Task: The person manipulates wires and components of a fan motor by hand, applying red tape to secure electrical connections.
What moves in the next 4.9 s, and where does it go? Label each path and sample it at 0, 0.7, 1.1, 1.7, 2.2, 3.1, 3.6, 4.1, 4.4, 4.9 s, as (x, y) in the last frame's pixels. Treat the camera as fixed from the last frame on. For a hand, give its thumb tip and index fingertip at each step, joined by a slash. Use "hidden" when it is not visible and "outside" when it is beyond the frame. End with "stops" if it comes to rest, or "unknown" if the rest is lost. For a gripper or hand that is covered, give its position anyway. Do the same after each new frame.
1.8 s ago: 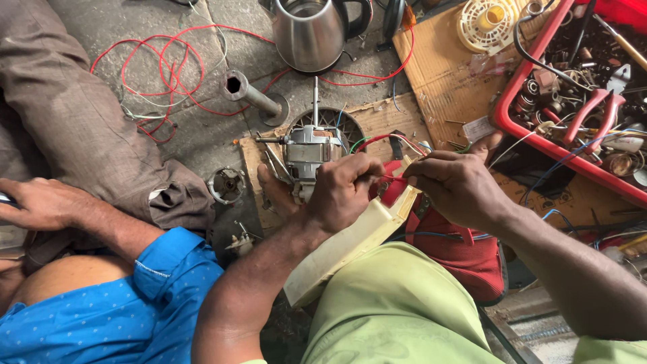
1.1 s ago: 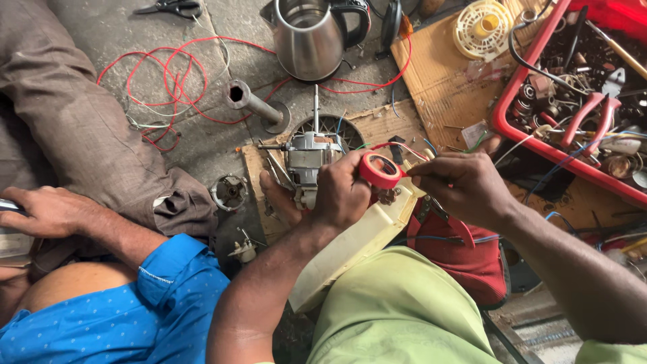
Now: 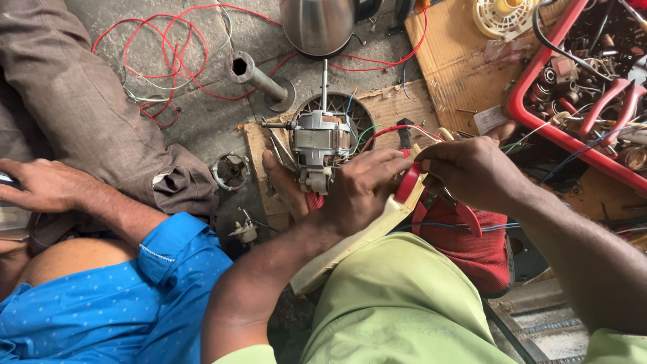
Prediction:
red electrical tape roll: (408, 183) (391, 157) (401, 188) (380, 156) (397, 180) (385, 160) (399, 194) (395, 166) (396, 170) (391, 188)
bunch of coloured motor wires: (404, 133) (408, 137) (413, 137) (409, 130) (413, 128) (406, 125) (411, 128) (423, 144) (407, 143) (407, 133)
left hand: (393, 178)/(411, 161) (384, 146)/(367, 134) (381, 173)/(391, 158) (374, 154)/(378, 144) (384, 160)/(376, 143) (379, 152)/(356, 136) (390, 186)/(402, 173) (381, 156)/(368, 153) (403, 187)/(404, 166) (398, 172)/(401, 165)
right hand: (428, 163)/(420, 164) (421, 186)/(414, 170) (419, 178)/(410, 170) (423, 172)/(414, 162) (420, 176)/(409, 165) (409, 190)/(398, 172) (415, 176)/(410, 169) (422, 189)/(418, 182) (414, 179)/(413, 175) (413, 176)/(404, 164)

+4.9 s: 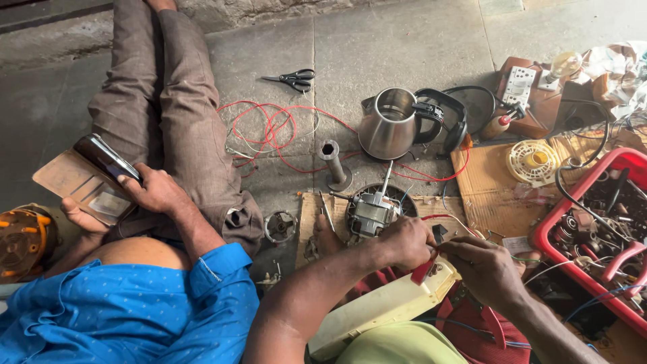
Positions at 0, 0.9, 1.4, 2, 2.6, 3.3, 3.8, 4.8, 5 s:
red electrical tape roll: (423, 269) hidden hidden hidden hidden (430, 258) hidden hidden (429, 251)
left hand: (432, 256)/(435, 252) (425, 232)/(424, 232) (422, 211)/(420, 214) (424, 233)/(420, 236) (422, 251)/(421, 250) (433, 244)/(430, 233) (422, 240)/(422, 242) (415, 238)/(417, 229) (425, 240)/(432, 230)
right hand: (449, 258)/(442, 246) (419, 251)/(426, 232) (420, 242)/(420, 242) (488, 299)/(502, 286) (441, 262)/(430, 255) (435, 240)/(440, 255) (439, 245)/(433, 242) (445, 247)/(441, 237) (447, 246)/(445, 236)

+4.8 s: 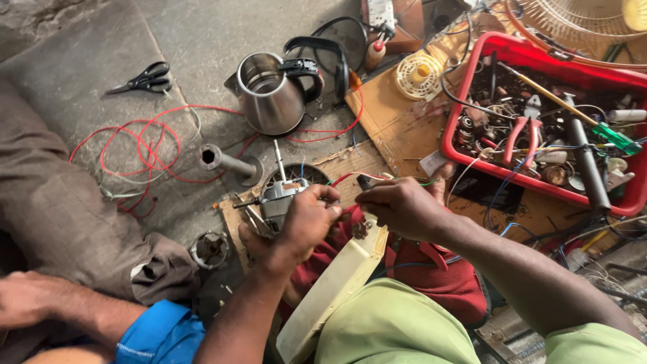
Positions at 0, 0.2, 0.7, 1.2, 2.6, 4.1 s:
red electrical tape roll: hidden (357, 215) (437, 232) stops
left hand: (340, 207)/(339, 197) (346, 209)/(349, 196) (339, 204)/(339, 196) (285, 188)/(284, 181) (333, 240)/(342, 213) (359, 212)/(359, 203)
right hand: (365, 209)/(359, 201) (367, 206)/(363, 197) (417, 218)/(407, 206) (427, 181)/(425, 163) (356, 227)/(355, 221) (371, 214)/(369, 207)

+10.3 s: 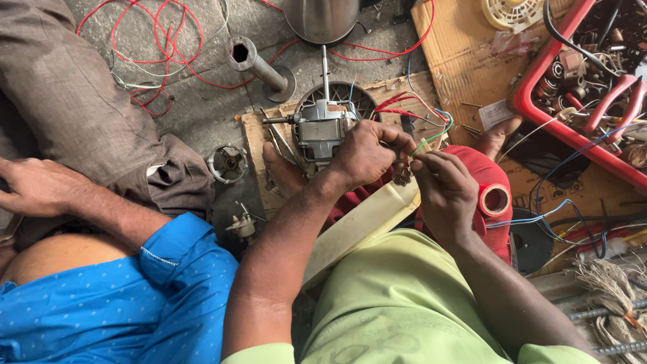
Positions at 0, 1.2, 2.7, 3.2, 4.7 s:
right hand: (417, 170)/(420, 160) (422, 169)/(420, 155) (418, 169)/(410, 162) (416, 171)/(419, 161) (434, 161)/(425, 158)

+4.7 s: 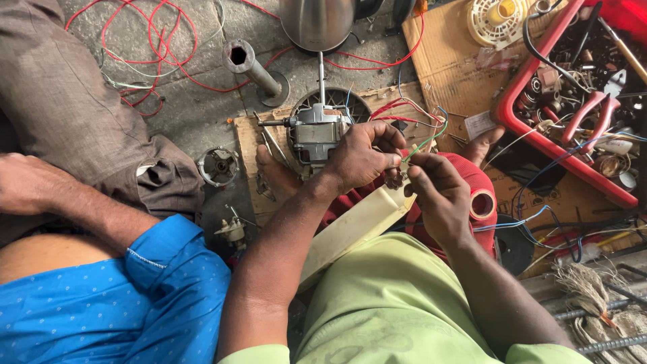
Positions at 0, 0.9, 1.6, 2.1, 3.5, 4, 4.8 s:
red electrical tape roll: (481, 204) (481, 204) (481, 204) (400, 160) (405, 165) (398, 170) (403, 156)
left hand: (398, 159)/(400, 148) (397, 160)/(399, 149) (386, 158)/(389, 151) (394, 150)/(396, 143) (388, 155)/(390, 131) (387, 157)/(392, 139) (388, 162)/(390, 152)
right hand: (427, 167)/(417, 164) (436, 150)/(422, 164) (408, 152)/(406, 146) (438, 155)/(437, 140) (418, 181)/(408, 169) (409, 190)/(403, 175) (467, 184)/(441, 134)

